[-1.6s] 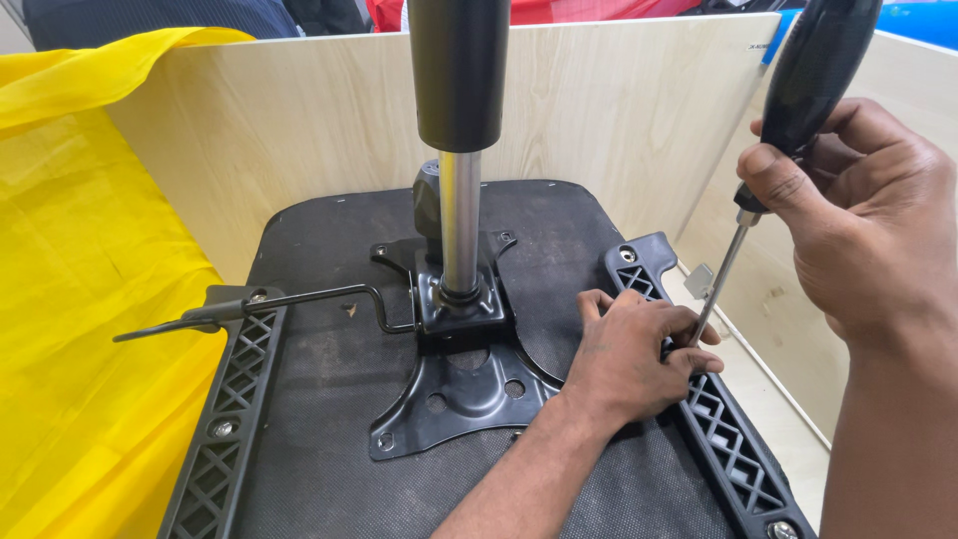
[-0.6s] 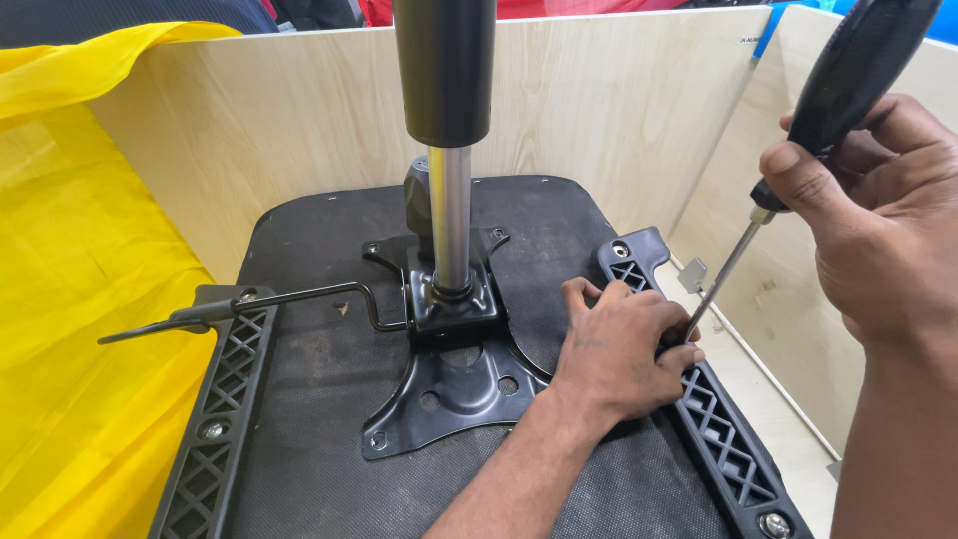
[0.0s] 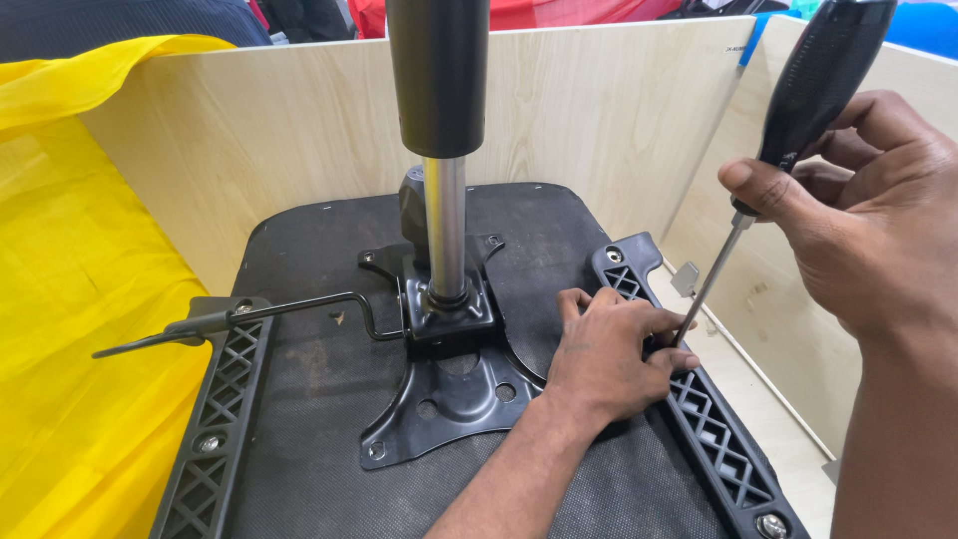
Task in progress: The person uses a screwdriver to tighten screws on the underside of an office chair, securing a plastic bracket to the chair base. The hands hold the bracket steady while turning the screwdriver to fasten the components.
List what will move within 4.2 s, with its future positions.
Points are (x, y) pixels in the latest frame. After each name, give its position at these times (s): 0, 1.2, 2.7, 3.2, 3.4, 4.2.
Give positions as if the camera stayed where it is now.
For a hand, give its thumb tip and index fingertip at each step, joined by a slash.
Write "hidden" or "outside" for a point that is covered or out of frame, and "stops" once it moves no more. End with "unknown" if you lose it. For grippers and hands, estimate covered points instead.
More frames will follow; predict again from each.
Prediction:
black-handled screwdriver: (778, 150) (745, 148) (757, 159) (754, 163) (763, 179) (756, 166)
left hand: (698, 364)/(684, 337) (693, 354)/(691, 340) (678, 350)/(692, 340) (689, 347)/(693, 339) (683, 341)/(689, 342) (695, 355)/(677, 344)
right hand: (731, 168)/(776, 130) (713, 178)/(728, 130) (740, 176)/(732, 133) (718, 198)/(726, 160) (706, 213)/(734, 179) (709, 203)/(732, 146)

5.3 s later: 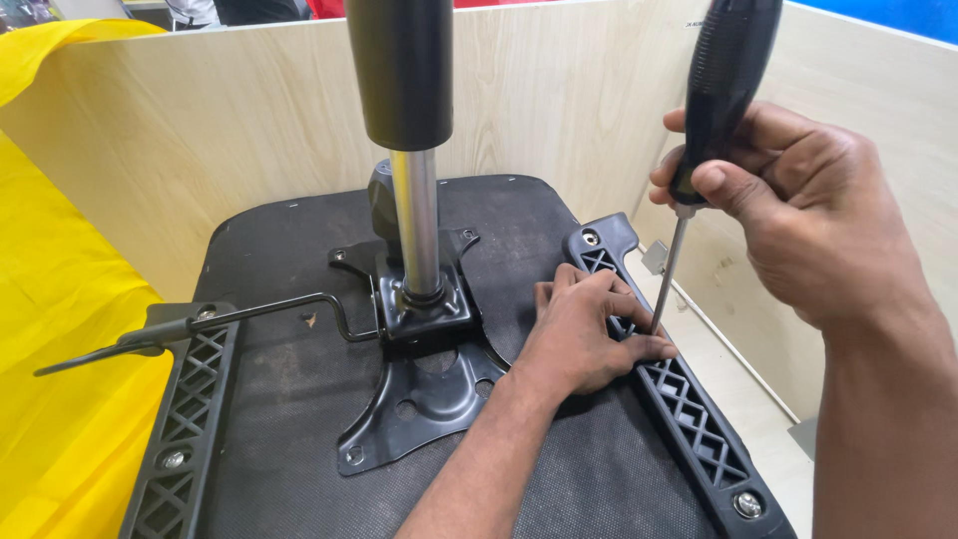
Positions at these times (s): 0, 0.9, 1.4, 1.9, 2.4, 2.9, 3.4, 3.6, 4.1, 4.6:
black-handled screwdriver: (702, 147) (700, 121) (643, 162) (597, 175) (601, 175) (618, 180) (620, 190) stops
left hand: (673, 363)/(655, 338) (618, 352)/(658, 319) (611, 262)/(615, 306) (587, 250)/(594, 293) (587, 258)/(596, 290) (600, 264)/(609, 301) (599, 267)/(612, 303) (599, 268)/(613, 304) (597, 267)/(614, 303) (601, 266)/(619, 300)
right hand: (698, 170)/(676, 128) (693, 129)/(687, 111) (616, 191)/(620, 177) (621, 366)/(644, 308) (637, 352)/(647, 336) (649, 354)/(660, 336) (628, 329)/(665, 353) (626, 332)/(657, 361) (630, 333)/(645, 355) (638, 335)/(645, 328)

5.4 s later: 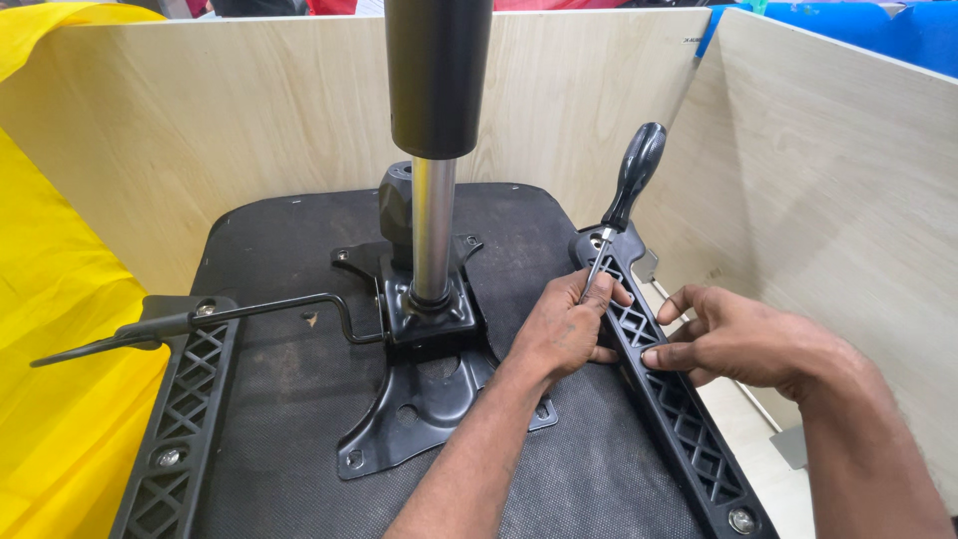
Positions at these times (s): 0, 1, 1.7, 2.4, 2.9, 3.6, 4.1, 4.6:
black-handled screwdriver: (621, 205) (622, 208) (627, 213) (629, 214) (636, 219) (734, 268) (784, 289) (848, 300)
black plastic lattice armrest bracket: (663, 383) (669, 403) (660, 389) (663, 387) (668, 403) (665, 418) (693, 446) (715, 454)
left hand: (604, 271)/(627, 305) (608, 272)/(631, 301) (613, 275)/(636, 303) (613, 275)/(638, 303) (623, 277)/(641, 311) (641, 333)/(624, 309) (668, 413)/(692, 383) (770, 477)/(752, 433)
right hand: (641, 361)/(665, 326) (661, 363)/(656, 356) (686, 351)/(674, 354) (681, 355)/(675, 347) (636, 261)/(613, 271) (713, 294)/(697, 309) (749, 330)/(730, 313) (861, 322)/(808, 269)

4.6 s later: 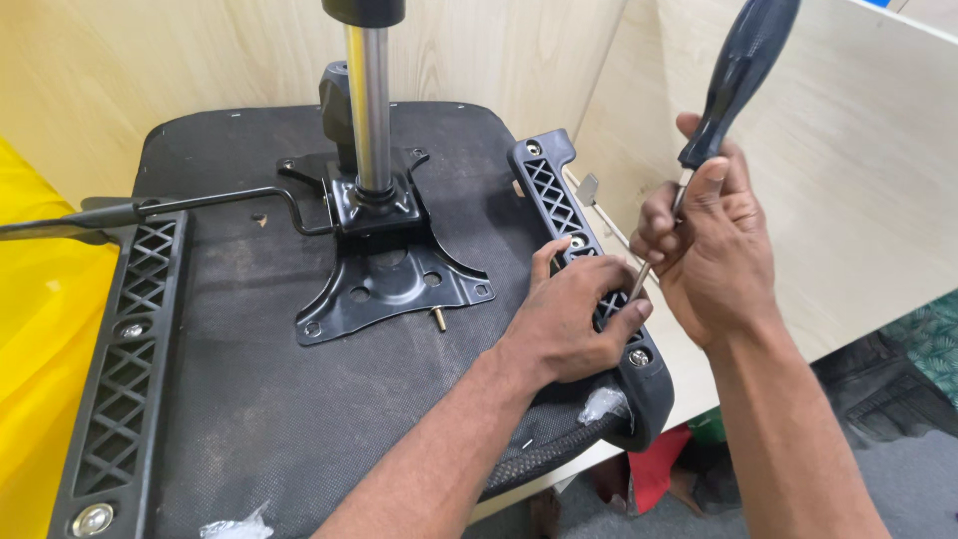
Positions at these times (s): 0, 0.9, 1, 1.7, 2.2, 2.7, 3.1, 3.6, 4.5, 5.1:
black-handled screwdriver: (704, 147) (904, 227) (882, 227) (852, 218) (838, 213) (856, 212) (841, 217) (798, 218) (868, 195) (853, 175)
black plastic lattice armrest bracket: (588, 262) (764, 367) stops
left hand: (646, 314)/(640, 290) (712, 413)/(704, 380) (710, 406)/(701, 377) (702, 382)/(682, 365) (688, 388)/(674, 367) (683, 389)/(675, 368) (688, 389)/(671, 372) (690, 384)/(674, 364) (686, 381)/(675, 365) (668, 375)/(676, 362)
right hand: (709, 160)/(678, 126) (903, 195)/(852, 207) (929, 191)/(850, 196) (928, 200)/(829, 205) (888, 193)/(797, 206) (922, 200)/(808, 224) outside/(800, 234) (944, 202)/(788, 263) outside/(815, 216) outside/(834, 222)

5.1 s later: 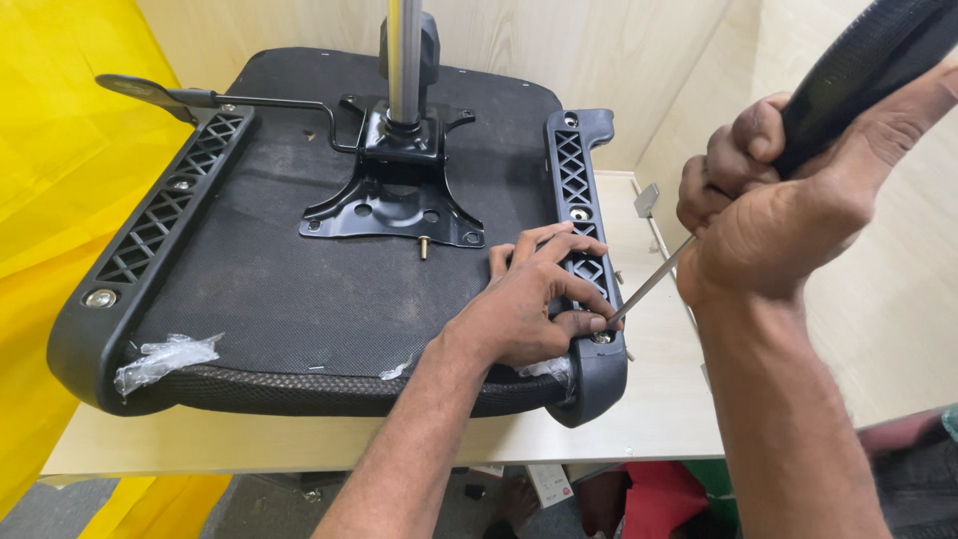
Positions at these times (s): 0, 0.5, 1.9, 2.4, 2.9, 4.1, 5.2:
black-handled screwdriver: (801, 135) (760, 151) (800, 150) (730, 139) (785, 116) (729, 165) (790, 173)
left hand: (601, 336)/(614, 326) (616, 355)/(608, 329) (601, 356)/(599, 338) (603, 351)/(600, 333) (615, 337)/(628, 321) (615, 341)/(604, 327) (624, 355)/(609, 335)
right hand: outside/(772, 182) (869, 116)/(747, 115) outside/(774, 185) (898, 87)/(742, 142) (917, 91)/(772, 131) (860, 169)/(703, 232) (874, 148)/(769, 225)

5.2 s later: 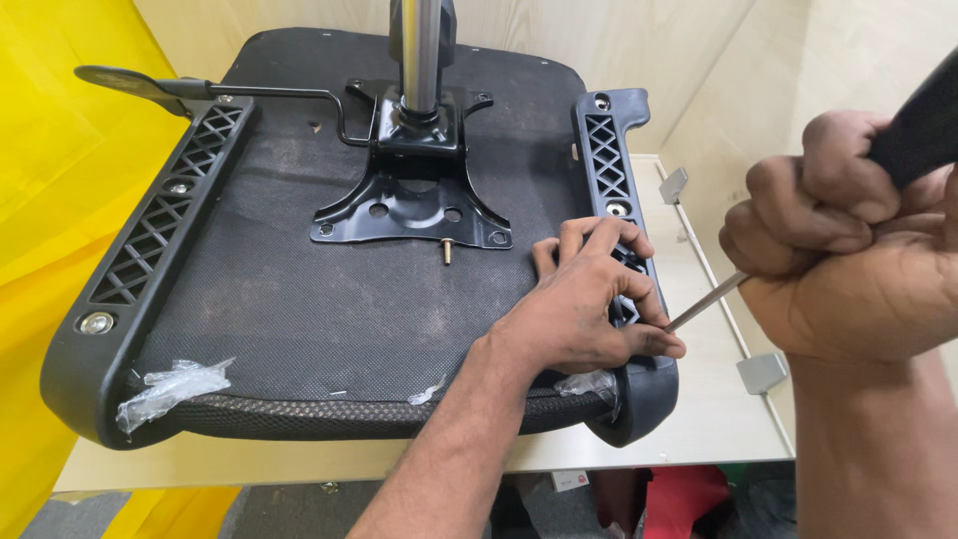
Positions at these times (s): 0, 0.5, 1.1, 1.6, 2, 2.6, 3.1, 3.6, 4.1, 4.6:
black-handled screwdriver: (891, 168) (815, 176) (887, 180) (838, 170) (836, 150) (836, 152) (817, 150) (823, 150) (835, 145) (865, 164)
left hand: (678, 369)/(657, 344) (678, 364)/(651, 339) (676, 361)/(650, 337) (673, 368)/(657, 337) (673, 369)/(658, 340) (665, 361)/(651, 339) (662, 365)/(652, 341) (656, 357)/(649, 337) (637, 340)/(656, 331) (624, 350)/(659, 336)
right hand: outside/(863, 229) (938, 152)/(812, 200) (935, 127)/(876, 218) outside/(832, 189) outside/(836, 183) outside/(827, 202) outside/(824, 217) outside/(829, 197) outside/(835, 194) (957, 118)/(863, 199)

